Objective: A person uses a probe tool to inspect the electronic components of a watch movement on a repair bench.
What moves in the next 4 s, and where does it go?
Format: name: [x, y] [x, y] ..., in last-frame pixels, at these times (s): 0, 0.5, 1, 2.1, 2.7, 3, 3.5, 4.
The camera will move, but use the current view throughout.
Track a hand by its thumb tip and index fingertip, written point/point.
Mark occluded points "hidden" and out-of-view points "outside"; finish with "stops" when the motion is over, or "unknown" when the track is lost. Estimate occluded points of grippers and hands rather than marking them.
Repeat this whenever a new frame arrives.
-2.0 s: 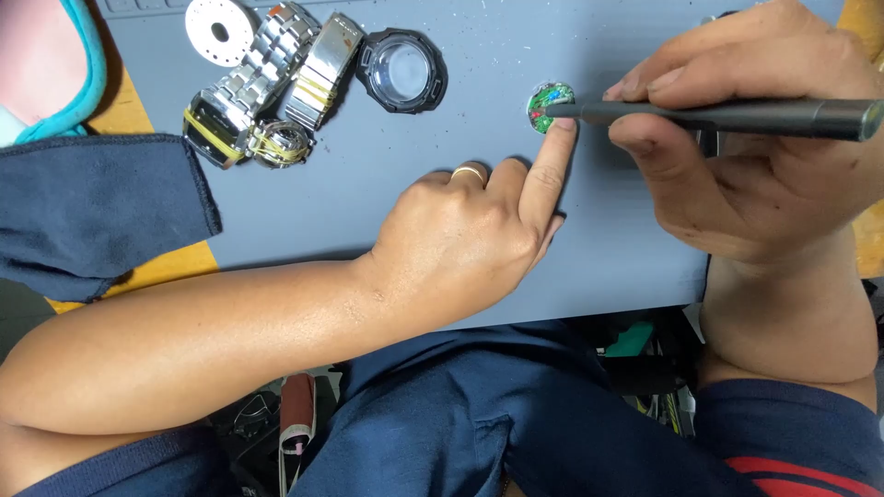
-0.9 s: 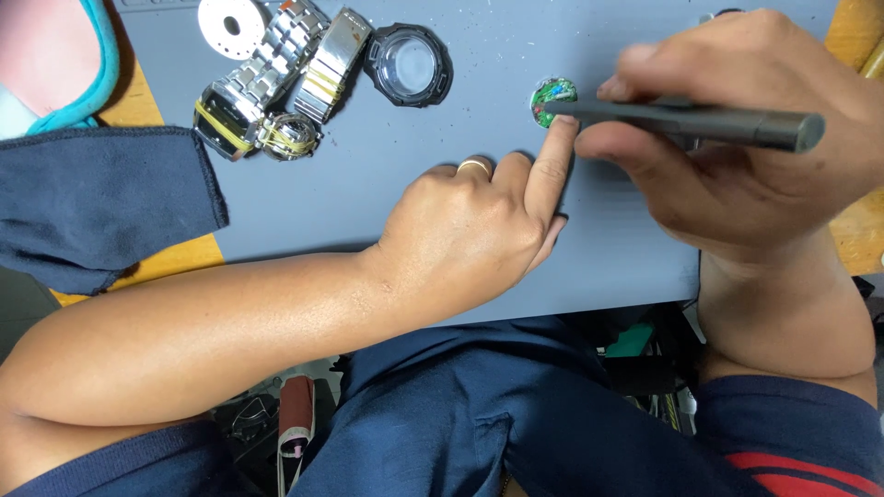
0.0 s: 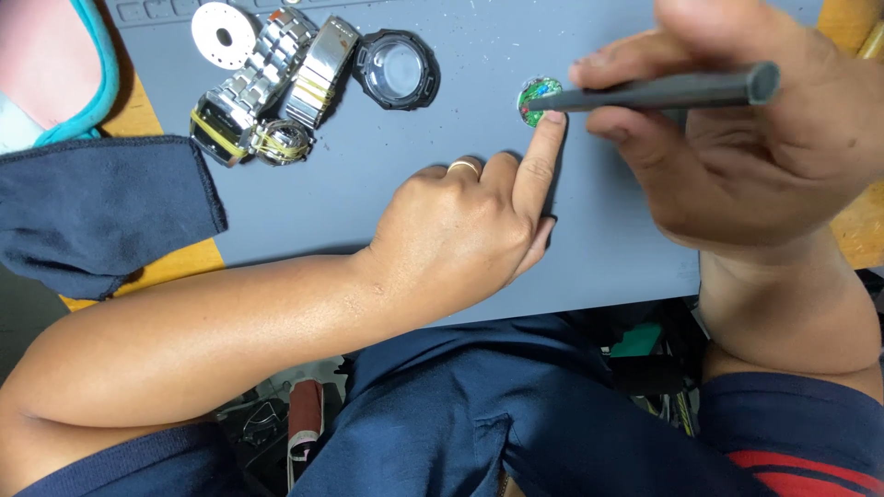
dark grey precision screwdriver: [638, 95] [637, 69] [642, 91] [651, 85] [654, 90] [663, 72] [659, 71] [655, 72]
left hand: [544, 216]/[555, 119] [548, 204]/[562, 114] [549, 206]/[559, 115] [532, 197]/[551, 117] [536, 199]/[550, 118] [542, 208]/[553, 116] stops
right hand: [597, 106]/[677, 12] [613, 101]/[634, 62] [616, 113]/[618, 66] [635, 98]/outside [590, 107]/[639, 29] [613, 113]/outside [611, 120]/[638, 12] [599, 96]/[651, 9]

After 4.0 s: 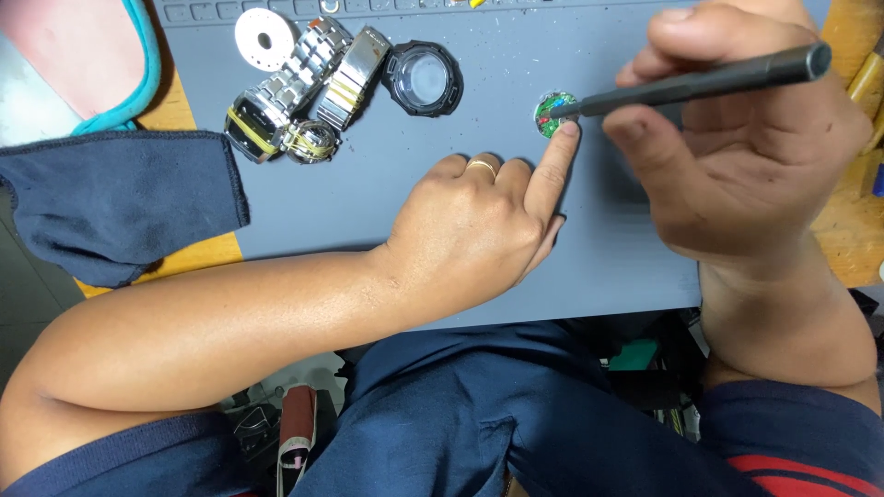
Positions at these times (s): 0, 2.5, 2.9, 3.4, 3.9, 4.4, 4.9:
dark grey precision screwdriver: [673, 88] outside outside outside [727, 3] [775, 6] [740, 78]
left hand: [555, 218]/[569, 131] [570, 102]/outside [565, 101]/outside [561, 92]/outside [562, 91]/outside [560, 95]/outside [546, 189]/[586, 135]
right hand: [620, 108]/[671, 32] outside outside outside outside [828, 1]/outside [710, 82]/[774, 48]

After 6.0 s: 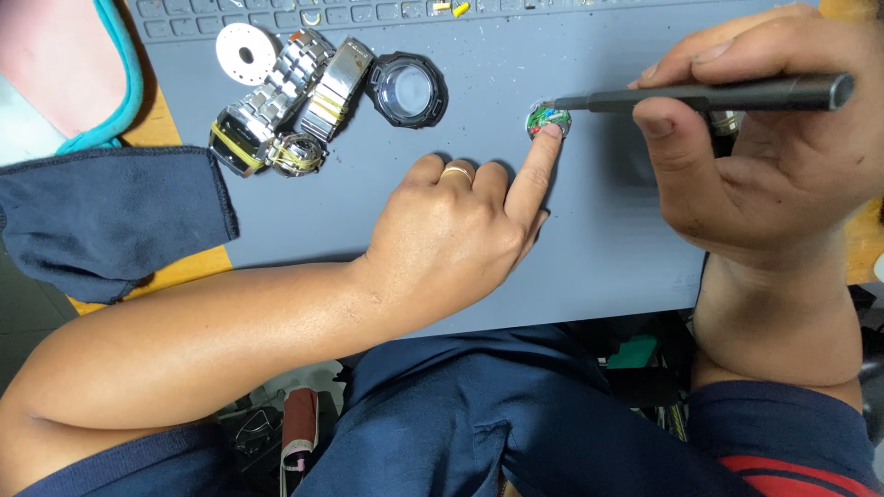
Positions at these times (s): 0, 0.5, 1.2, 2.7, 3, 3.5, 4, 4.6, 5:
dark grey precision screwdriver: [691, 98] [657, 133] [657, 132] [667, 120] [667, 120] [666, 112] stops
left hand: [536, 197]/[553, 129] [538, 210]/[552, 131] [542, 233]/[551, 147] [541, 231]/[551, 145] [541, 233]/[553, 146] [544, 220]/[575, 156] [551, 220]/[582, 135] [560, 208]/[572, 130] [575, 225]/[573, 135]
right hand: [649, 96]/[716, 66] [608, 145]/[650, 105] [612, 144]/[638, 83] [632, 123]/[670, 57] [624, 114]/[698, 44] [633, 103]/[691, 38] [638, 100]/[688, 34] [653, 118]/[721, 18] [655, 117]/[718, 25]

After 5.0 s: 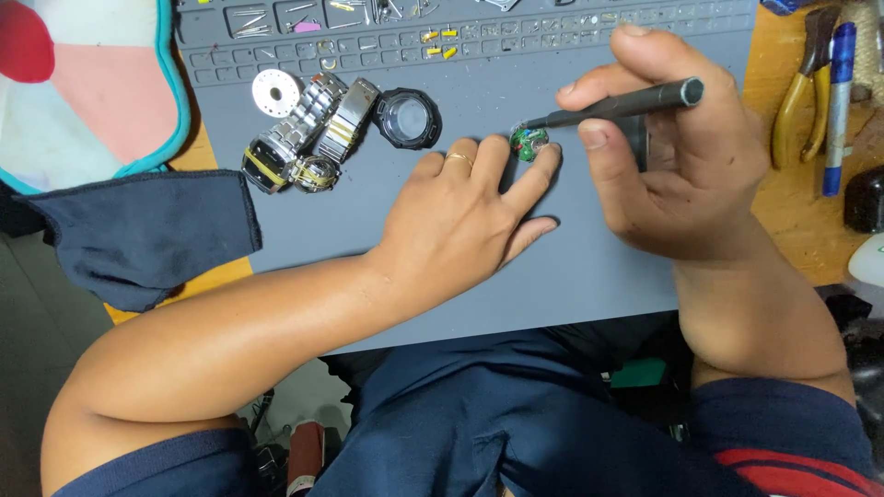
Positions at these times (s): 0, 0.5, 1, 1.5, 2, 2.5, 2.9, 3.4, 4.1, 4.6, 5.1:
dark grey precision screwdriver: [605, 109] [603, 117] [609, 107] [614, 90] [620, 73] [649, 51] [576, 28] [578, 31] [611, 34] [608, 74] [664, 64]
left hand: [556, 224]/[546, 145] [547, 229]/[539, 137] [539, 224]/[539, 137] [542, 225]/[540, 137] [544, 227]/[539, 139] [544, 227]/[540, 139] [531, 171]/[473, 145] [514, 118]/[471, 7] [522, 132]/[488, 34] [519, 130]/[483, 37] [518, 131]/[472, 51]
right hand: [599, 118]/[632, 45] [575, 139]/[609, 69] [573, 123]/[624, 45] [591, 107]/[636, 20] [593, 92]/[622, 31] [635, 59]/[682, 14] [631, 3]/outside [617, 5]/outside [616, 21]/outside [589, 76]/[626, 62] [659, 59]/[689, 49]

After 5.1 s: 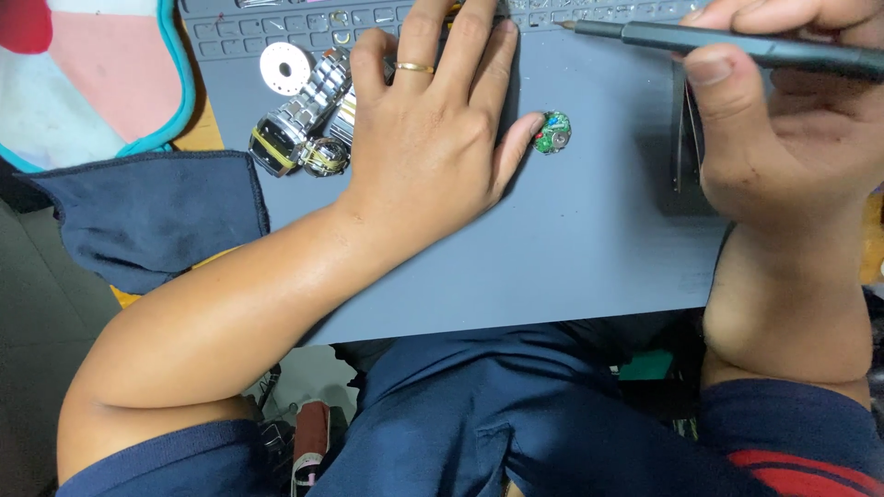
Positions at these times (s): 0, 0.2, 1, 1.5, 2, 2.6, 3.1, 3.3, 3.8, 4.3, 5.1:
dark grey precision screwdriver: [718, 44] [725, 44] [708, 91] [695, 93] [693, 107] [666, 132] [679, 95] [683, 102] [692, 99] [656, 137] [592, 150]
round green watch movement: [551, 133] [551, 133] [550, 130] [549, 131] [550, 130] [551, 131] [550, 130] [551, 130] [559, 139] [548, 148] [509, 138]
left hand: [543, 116]/[498, 26] [512, 96]/[498, 26] [552, 199]/[557, 140] [552, 201]/[556, 138] [550, 201]/[554, 138] [552, 202]/[556, 140] [554, 202]/[554, 140] [554, 202]/[554, 140] [564, 213]/[567, 144] [553, 172]/[533, 166] [495, 162]/[498, 157]
right hand: [713, 38]/[749, 27] [770, 26]/[750, 26] [683, 75]/[689, 80] [662, 76]/[680, 80] [627, 96]/[685, 125] [597, 129]/[680, 158] [674, 89]/[701, 12] [662, 110]/[676, 59] [690, 102]/[779, 10] [617, 144]/[709, 79] [571, 183]/[628, 139]

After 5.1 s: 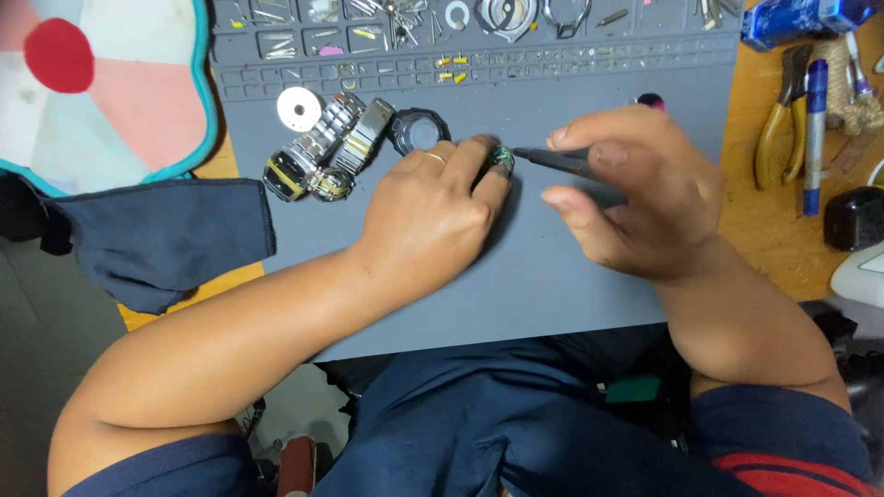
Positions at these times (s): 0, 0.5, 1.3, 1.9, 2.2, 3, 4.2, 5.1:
dark grey precision screwdriver: [569, 164] [568, 132] [589, 128] [592, 109] [597, 107] [615, 60] [622, 64] [655, 117]
left hand: [488, 181]/[490, 177] [504, 199]/[499, 163] [517, 220]/[502, 164] [519, 225]/[504, 166] [518, 223]/[503, 167] [530, 221]/[485, 211] [525, 171]/[481, 134] [495, 151]/[500, 122]
right hand: [554, 193]/[597, 153] [548, 155]/[613, 104] [551, 136]/[574, 90] [572, 125]/[611, 56] [563, 122]/[603, 61] [604, 55]/[621, 41] [616, 54]/[627, 49] [655, 98]/[678, 89]

